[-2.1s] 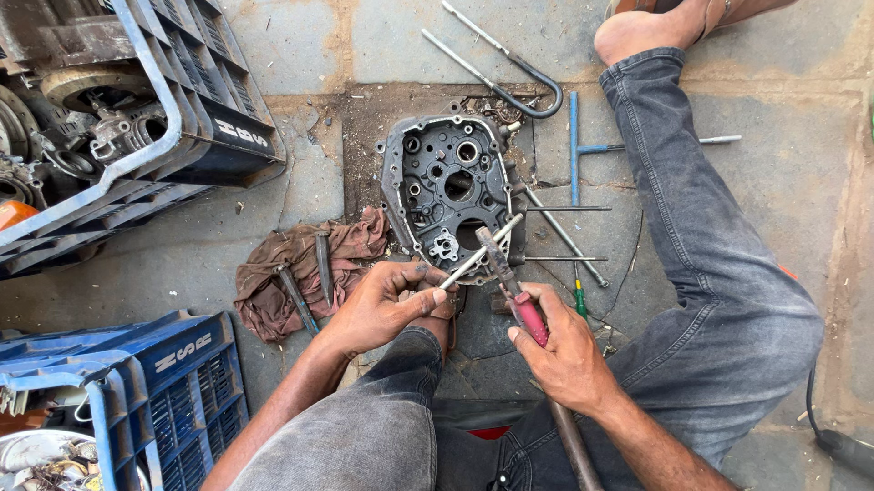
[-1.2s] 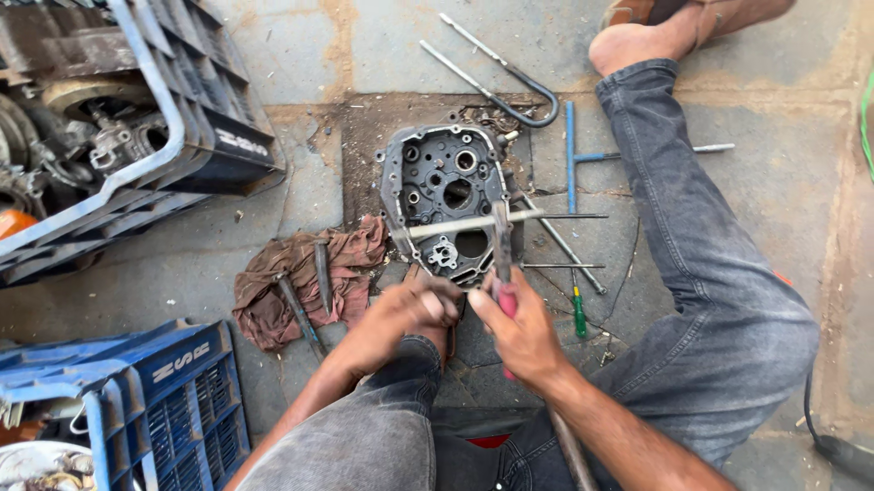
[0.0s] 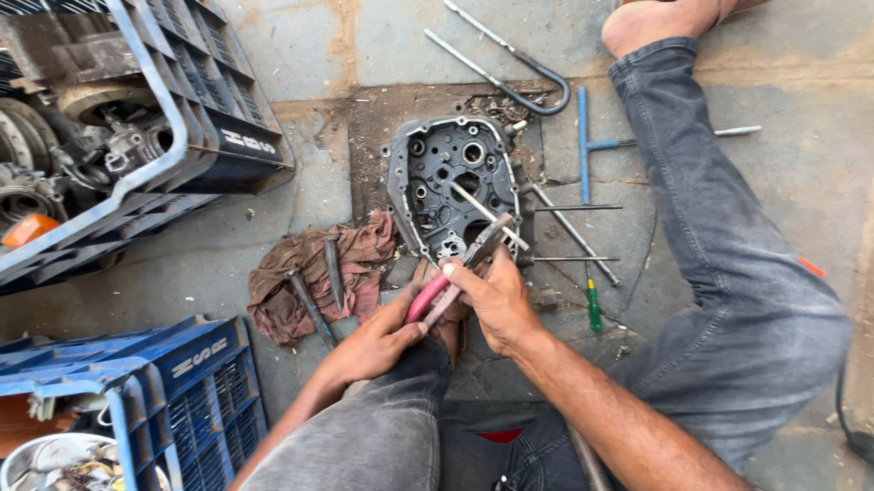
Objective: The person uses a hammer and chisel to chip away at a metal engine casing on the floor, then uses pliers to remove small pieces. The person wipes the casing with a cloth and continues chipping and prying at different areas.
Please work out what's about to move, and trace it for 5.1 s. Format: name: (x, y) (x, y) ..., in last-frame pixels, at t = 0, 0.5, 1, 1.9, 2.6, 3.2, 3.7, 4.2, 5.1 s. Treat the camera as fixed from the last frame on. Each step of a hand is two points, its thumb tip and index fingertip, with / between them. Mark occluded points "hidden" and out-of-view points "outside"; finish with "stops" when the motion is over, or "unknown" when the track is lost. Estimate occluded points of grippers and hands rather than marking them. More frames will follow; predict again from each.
pliers with pink-red handles: (455, 273) (418, 257) (384, 192) (390, 187) (392, 185) (405, 187) (408, 189) (405, 189) (396, 176)
thin silver metal rod: (489, 215) (468, 233) (421, 155) (417, 147) (419, 145) (439, 148) (445, 151) (442, 147) (438, 141)
metal-handled hammer: (574, 434) (574, 434) (574, 434) (564, 366) (587, 339) (369, 155) (400, 173) (439, 195) (547, 221)
left hand: (427, 324)/(428, 290) (396, 290)/(380, 240) (388, 225)/(351, 202) (385, 228)/(359, 208) (383, 217)/(360, 210) (382, 215)/(365, 209) (380, 212)/(366, 207) (374, 215)/(363, 206) (390, 198)/(358, 195)
right hand: (450, 266)/(462, 245) (403, 264)/(406, 247) (533, 317)/(533, 297) (537, 333)/(555, 309) (585, 381)/(576, 324) (465, 209)/(415, 117) (478, 215)/(435, 127) (490, 232)/(459, 154) (554, 257)/(561, 187)

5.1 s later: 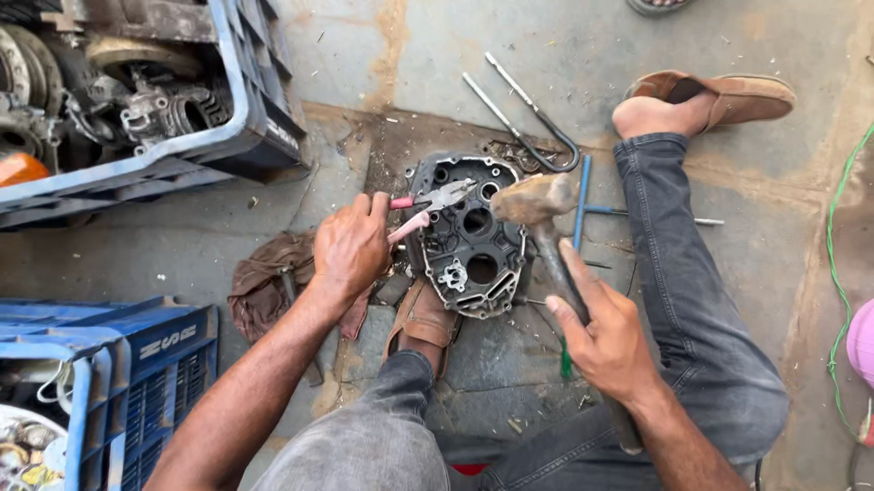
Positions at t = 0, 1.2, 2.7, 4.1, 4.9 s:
pliers with pink-red handles: (422, 207) (438, 230) (341, 340) (441, 320) (441, 320)
thin silver metal rod: (467, 185) (476, 209) (344, 305) (378, 305) (378, 305)
metal-handled hammer: (560, 273) (541, 286) (611, 326) (587, 333) (584, 337)
left hand: (412, 225)/(382, 216) (416, 221)/(390, 208) (335, 380)/(324, 369) (415, 338)/(406, 313) (463, 320)/(482, 301)
right hand: (552, 305)/(568, 248) (532, 292)/(546, 239) (605, 320)/(603, 305) (576, 334)/(601, 340) (597, 316)/(627, 311)

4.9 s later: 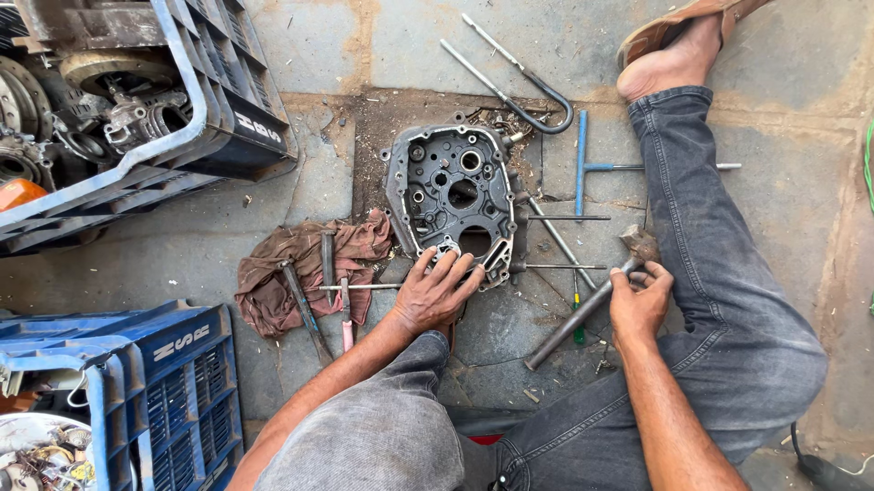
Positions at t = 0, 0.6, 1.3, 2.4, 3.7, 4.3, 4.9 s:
metal engine casing: (452, 205) (452, 205) (452, 205) (445, 203) (453, 207) (456, 210) (459, 225)
left hand: (464, 288)/(481, 268) (459, 288)/(477, 266) (456, 284)/(418, 232) (417, 225)/(373, 207) (379, 206)/(387, 212) (383, 216)/(387, 207) (344, 210)/(366, 223)
right hand: (613, 272)/(647, 264) (607, 270)/(634, 254) (541, 280)/(542, 264) (537, 274)/(533, 266) (535, 285)/(543, 272) (522, 294)/(549, 278) (543, 295)/(553, 290)

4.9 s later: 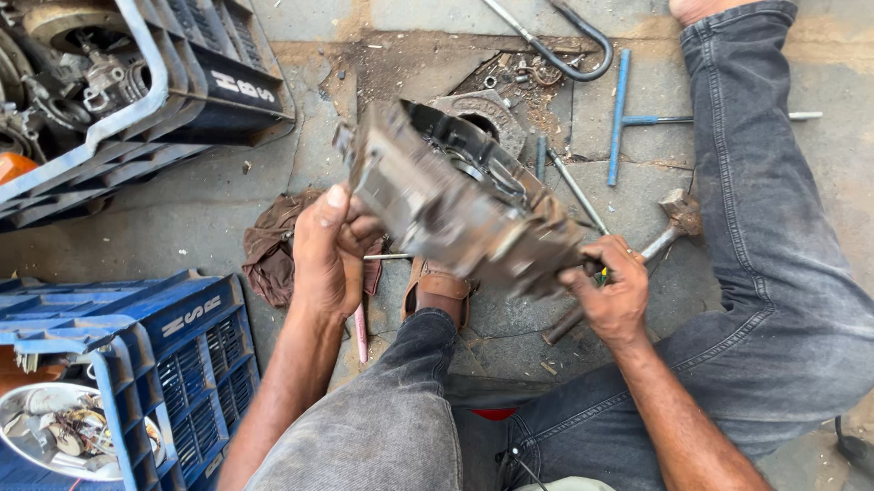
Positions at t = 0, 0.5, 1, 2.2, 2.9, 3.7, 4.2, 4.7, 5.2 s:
metal engine casing: (464, 198) (540, 105) (538, 117) (527, 133) (532, 139) (506, 140) (506, 102) (508, 97) (514, 92)
left hand: (333, 185)/(362, 198) (414, 146)/(420, 125) (409, 216)/(406, 201) (430, 232)/(413, 204) (426, 264)/(430, 239) (461, 326)/(460, 279) (417, 232)/(386, 183) (453, 87)/(416, 87) (457, 84)/(411, 65)
right hand: (563, 273)/(575, 266) (640, 200)/(604, 218) (601, 225)/(573, 242) (541, 243)/(545, 252) (526, 245)/(529, 254) (508, 239)/(509, 246) (518, 211)/(512, 215) (508, 224)/(507, 226) (496, 230)/(509, 235)

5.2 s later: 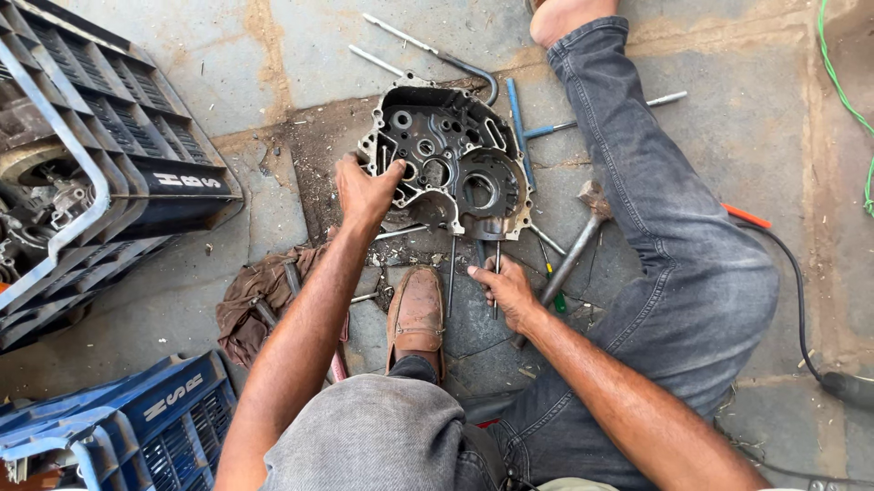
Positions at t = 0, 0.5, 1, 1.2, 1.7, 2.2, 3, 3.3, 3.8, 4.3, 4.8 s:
metal engine casing: (448, 158) (448, 161) (434, 163) (406, 185) stops
reddish-brown cloth rag: (265, 300) (265, 300) (265, 300) (265, 300) (265, 300) (265, 300) (265, 300) (265, 300) (291, 308) (280, 324) (95, 424)
long dark steel chisel: (268, 315) (268, 315) (268, 315) (268, 315) (268, 315) (268, 315) (292, 368) (321, 361) (326, 401) stops
left hand: (400, 164)/(361, 159) (398, 169)/(359, 158) (378, 189)/(342, 176) (364, 224)/(318, 220) (326, 258)/(310, 250) (293, 347)/(262, 352) (338, 326)/(312, 333) (346, 314)/(300, 309) (305, 308)/(254, 303) (229, 355)/(233, 354) outside
right hand: (471, 272)/(485, 273) (508, 245)/(487, 264) (500, 248)/(503, 273) (488, 241)/(497, 256) (497, 225)/(508, 234) (523, 212)/(534, 201) (513, 219)/(530, 198) (512, 220)/(527, 199) (513, 222)/(529, 202) (514, 220)/(530, 199) (411, 301)/(403, 278)

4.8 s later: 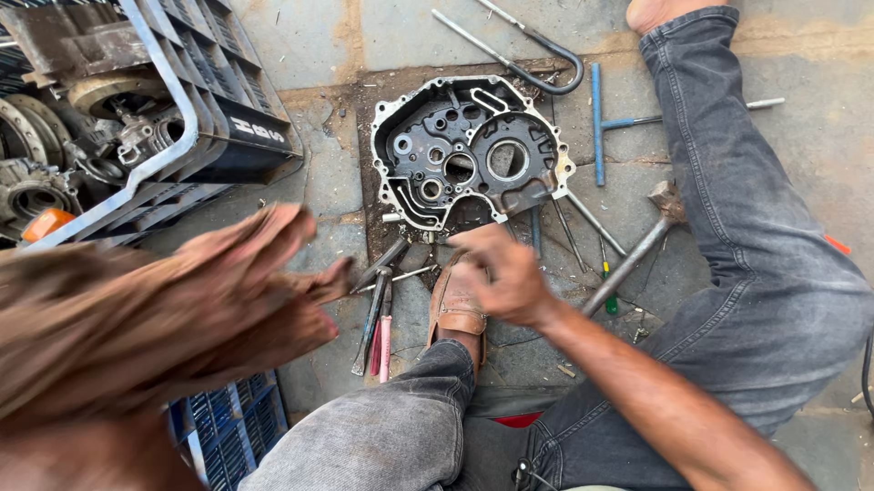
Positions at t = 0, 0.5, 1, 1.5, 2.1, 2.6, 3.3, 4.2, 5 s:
reddish-brown cloth rag: (157, 321) (146, 235) (198, 244) (254, 369) (176, 330) (275, 285) (246, 266) (232, 252) (365, 228)
left hand: (35, 337)/(53, 288) (11, 280)/(40, 251) (51, 287)/(86, 206) (263, 358)/(111, 267) (256, 293)/(147, 251) (293, 254)/(208, 197) (240, 198)/(180, 177) (275, 209)/(266, 187) (468, 339)/(426, 208)
right hand: (457, 266)/(453, 241) (341, 320)/(334, 273) (298, 312)/(295, 242) (298, 271)/(242, 265) (300, 425)/(247, 313) (318, 308)/(317, 342) (503, 227)/(364, 196) (367, 418)/(345, 263) (394, 205)/(387, 158)

